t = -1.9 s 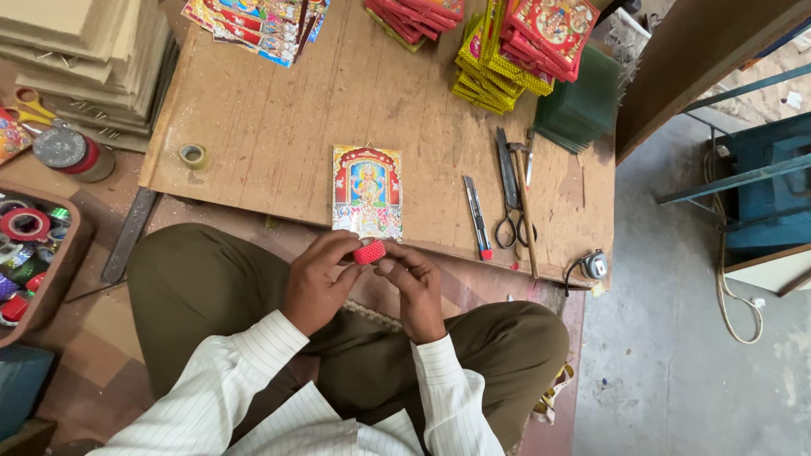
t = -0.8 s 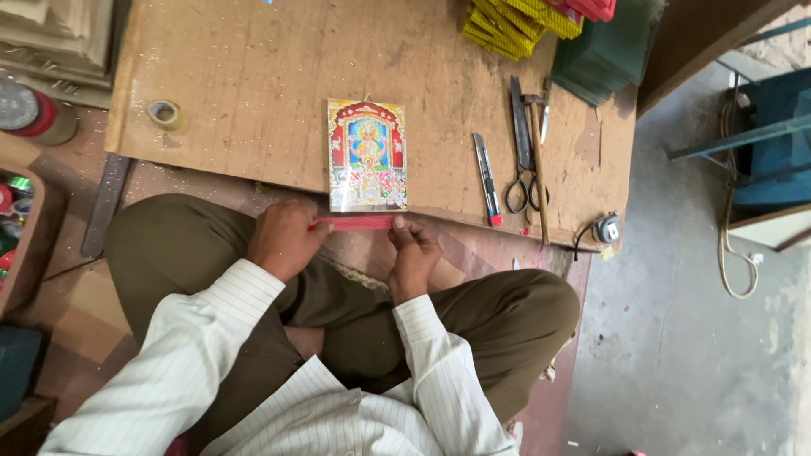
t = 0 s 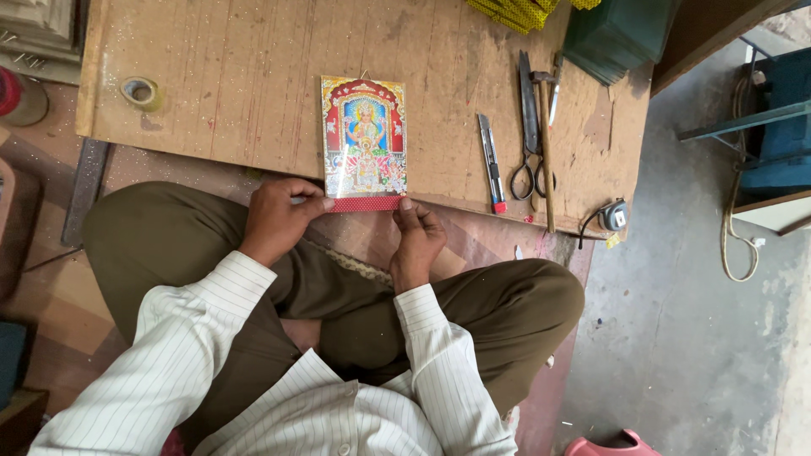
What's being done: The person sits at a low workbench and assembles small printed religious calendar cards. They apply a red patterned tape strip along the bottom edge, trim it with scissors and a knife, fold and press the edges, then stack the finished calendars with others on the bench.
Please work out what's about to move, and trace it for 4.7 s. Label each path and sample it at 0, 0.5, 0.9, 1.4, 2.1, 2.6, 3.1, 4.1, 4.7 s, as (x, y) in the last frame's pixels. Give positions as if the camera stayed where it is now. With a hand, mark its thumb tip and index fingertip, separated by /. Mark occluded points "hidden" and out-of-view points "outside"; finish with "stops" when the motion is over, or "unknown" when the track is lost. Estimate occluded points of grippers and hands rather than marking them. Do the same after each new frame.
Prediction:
colourful deity picture card: (365, 138) (365, 138) (365, 138) (365, 138) (365, 138) (365, 138) (365, 138) (250, 109) (238, 89)
red patterned tape roll: (318, 204) (321, 214) (325, 219) (303, 217) (297, 208) (282, 207) (248, 192) hidden hidden
left hand: (329, 202)/(319, 200) (332, 211)/(324, 209) (333, 217)/(326, 215) (315, 212)/(308, 210) (307, 201)/(303, 205) (291, 198)/(290, 202) (257, 185)/(256, 187) (233, 164)/(227, 136) (218, 138)/(219, 118)
right hand: (407, 203)/(406, 205) (407, 209)/(405, 213) (405, 214)/(404, 220) (387, 211)/(386, 217) (378, 202)/(381, 197) (338, 208)/(341, 196) (295, 204)/(293, 181) (275, 163)/(281, 158) (258, 145)/(265, 130)

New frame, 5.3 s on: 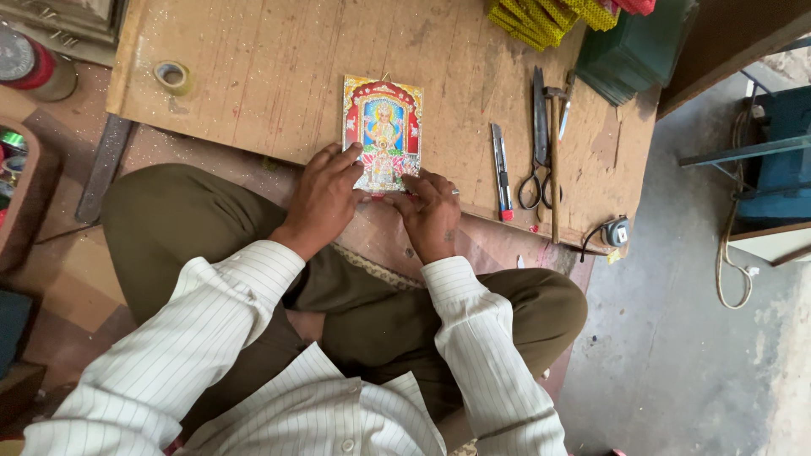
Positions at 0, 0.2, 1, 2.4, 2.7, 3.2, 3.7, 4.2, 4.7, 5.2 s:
colourful deity picture card: (383, 134) (381, 135) (366, 131) (381, 150) (364, 126) (359, 85) (353, 66) (351, 61) (347, 61) (328, 79)
left hand: (362, 193)/(360, 168) (357, 191)/(358, 161) (330, 187)/(329, 155) (328, 164)/(341, 103) (298, 136)/(280, 110) (261, 5)/(259, 34) outside outside outside outside
right hand: (388, 198)/(406, 177) (383, 198)/(402, 170) (373, 191)/(373, 165) (361, 200)/(368, 189) (337, 154)/(337, 141) (282, 59)/(285, 7) outside outside outside (327, 8)/(321, 3)

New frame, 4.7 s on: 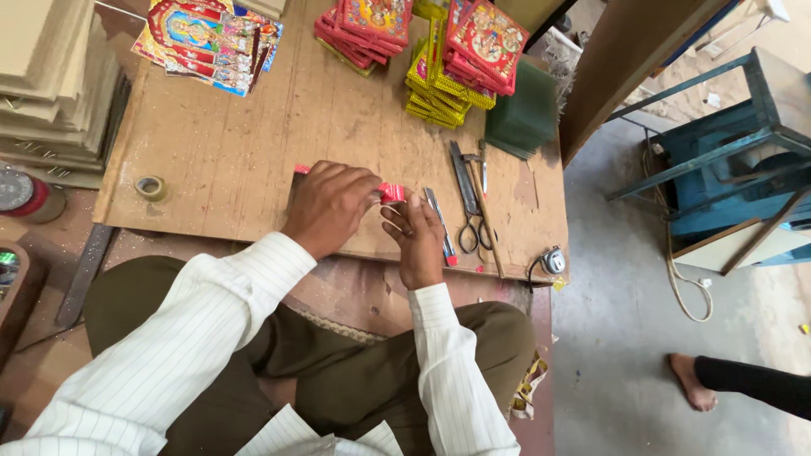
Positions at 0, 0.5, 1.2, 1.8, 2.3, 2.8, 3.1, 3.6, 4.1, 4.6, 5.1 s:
colourful deity picture card: (361, 196) (347, 214) (321, 216) (306, 193) (314, 223) (317, 204) (326, 201) (335, 196) (340, 199) (354, 202) (369, 206)
red patterned tape roll: hidden hidden hidden hidden (347, 280) (346, 266) (356, 262) (367, 253) (271, 228) (291, 225) (304, 234)
left hand: (372, 198)/(376, 182) (369, 214)/(367, 209) (297, 200)/(298, 194) (270, 179)/(257, 159) (274, 239)/(278, 240) (275, 230)/(267, 236) (353, 277)/(344, 259) (362, 275)/(360, 261) (279, 234)/(267, 231) (304, 229)/(294, 219) (316, 236)/(309, 232)
right hand: (415, 199)/(400, 192) (393, 208)/(385, 203) (370, 203)/(398, 190) (350, 193)/(351, 185) (355, 246)/(347, 243) (358, 234)/(352, 233) (369, 232)/(363, 230) (374, 229)/(370, 229) (380, 227)/(383, 232) (410, 236)/(404, 234) (405, 258)/(411, 253)

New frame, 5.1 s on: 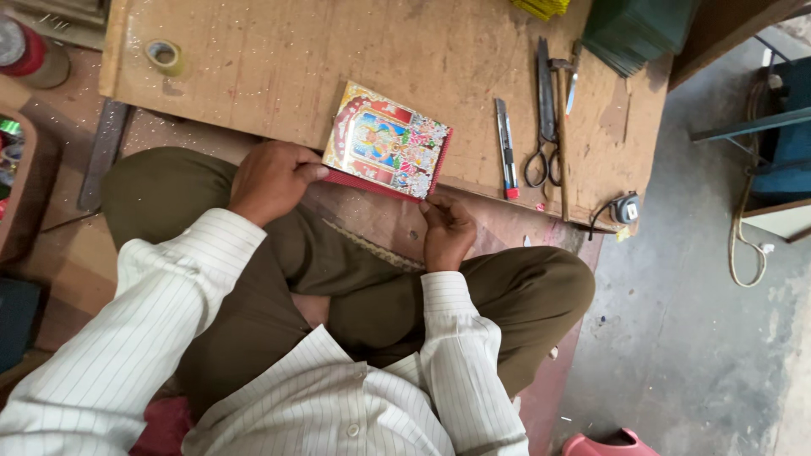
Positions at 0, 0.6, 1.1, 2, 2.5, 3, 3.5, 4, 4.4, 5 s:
colourful deity picture card: (389, 142) (395, 144) (398, 147) (389, 149) (397, 156) (419, 166) (410, 146) (412, 144) (410, 152) (407, 150)
red patterned tape roll: (312, 168) (318, 170) (323, 173) (316, 181) (331, 194) (360, 232) (395, 218) (433, 203) (468, 189) (478, 185)
left hand: (324, 172)/(318, 166) (334, 172)/(324, 169) (338, 175)/(329, 172) (330, 180)/(320, 178) (340, 189)/(335, 188) (374, 218)/(374, 223) (411, 183)/(416, 153) (433, 143)/(428, 145) (432, 140)/(423, 145) (423, 131)/(418, 138)
right hand: (423, 203)/(430, 199) (435, 204)/(441, 199) (439, 206)/(448, 193) (438, 200)/(441, 190) (354, 190)/(360, 188) (396, 202)/(404, 196) (453, 167)/(458, 167) (447, 164)/(453, 157) (456, 154)/(456, 163) (428, 182)/(428, 153)

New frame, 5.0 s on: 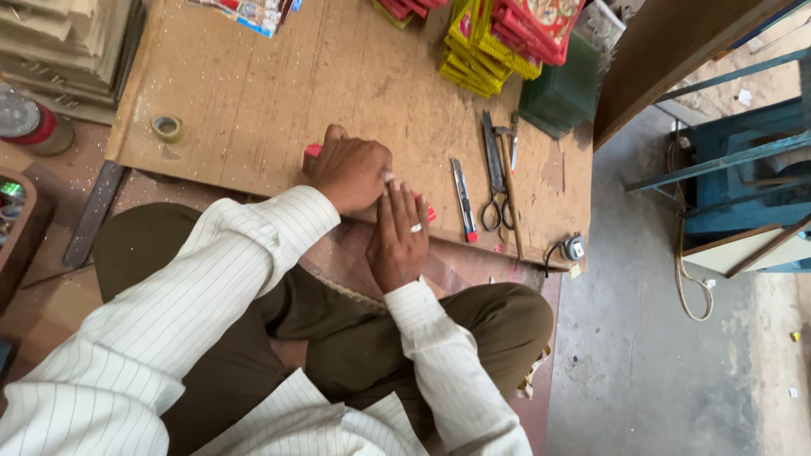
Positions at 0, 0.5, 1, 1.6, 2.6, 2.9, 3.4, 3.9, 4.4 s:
colourful deity picture card: (370, 187) (347, 167) (342, 154) (347, 153) (333, 129) (351, 127) (348, 148) stops
red patterned tape roll: (430, 213) hidden hidden hidden hidden (391, 191) (355, 219) (356, 219) (362, 210)
left hand: (383, 173)/(379, 179) (325, 135)/(323, 138) (324, 123)/(322, 132) (332, 135)/(341, 130) (296, 110)/(299, 99) (297, 86)/(291, 81) (337, 195)/(336, 201) (340, 208)/(328, 205) (354, 231)/(357, 219)
right hand: (388, 213)/(386, 187) (382, 197)/(384, 174) (373, 176)/(375, 158) (370, 159)/(370, 148) (381, 155)/(386, 149) (391, 160)/(388, 170) (375, 190)/(364, 189) stops

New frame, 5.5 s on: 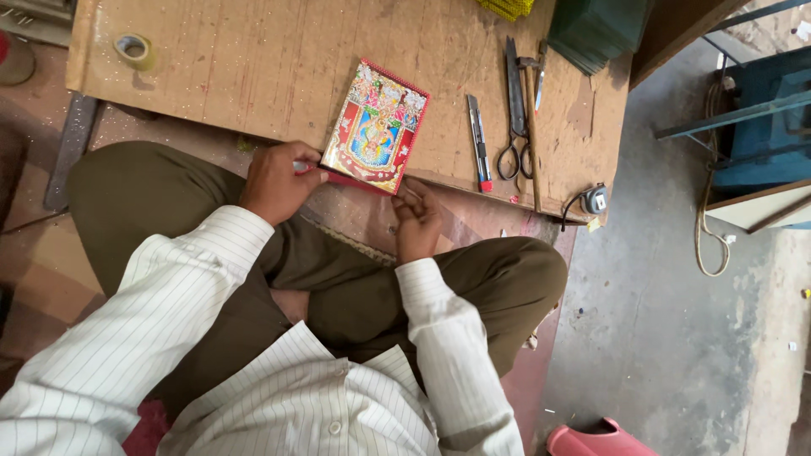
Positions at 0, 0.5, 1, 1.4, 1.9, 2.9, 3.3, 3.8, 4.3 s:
colourful deity picture card: (376, 128) (385, 130) (387, 128) (385, 125) (358, 93) (399, 61) (403, 66) (412, 78) (400, 78)
red patterned tape roll: (303, 166) (314, 172) (318, 168) (316, 164) (338, 155) (378, 139) (394, 127) (417, 111) (443, 92)
left hand: (324, 177)/(314, 162) (334, 177)/(326, 167) (336, 171)/(326, 168) (335, 168)/(324, 166) (314, 152)/(310, 142) (367, 122)/(361, 113) (387, 48)/outside (414, 56)/(409, 62) (404, 56)/(396, 54)
right hand: (402, 204)/(408, 184) (402, 199)/(406, 194) (405, 196)/(408, 191) (403, 193)/(407, 189) (399, 168)/(405, 161) (387, 119)/(391, 108) (437, 86)/(437, 78) (431, 93)/(432, 75) (423, 66)/(424, 71)

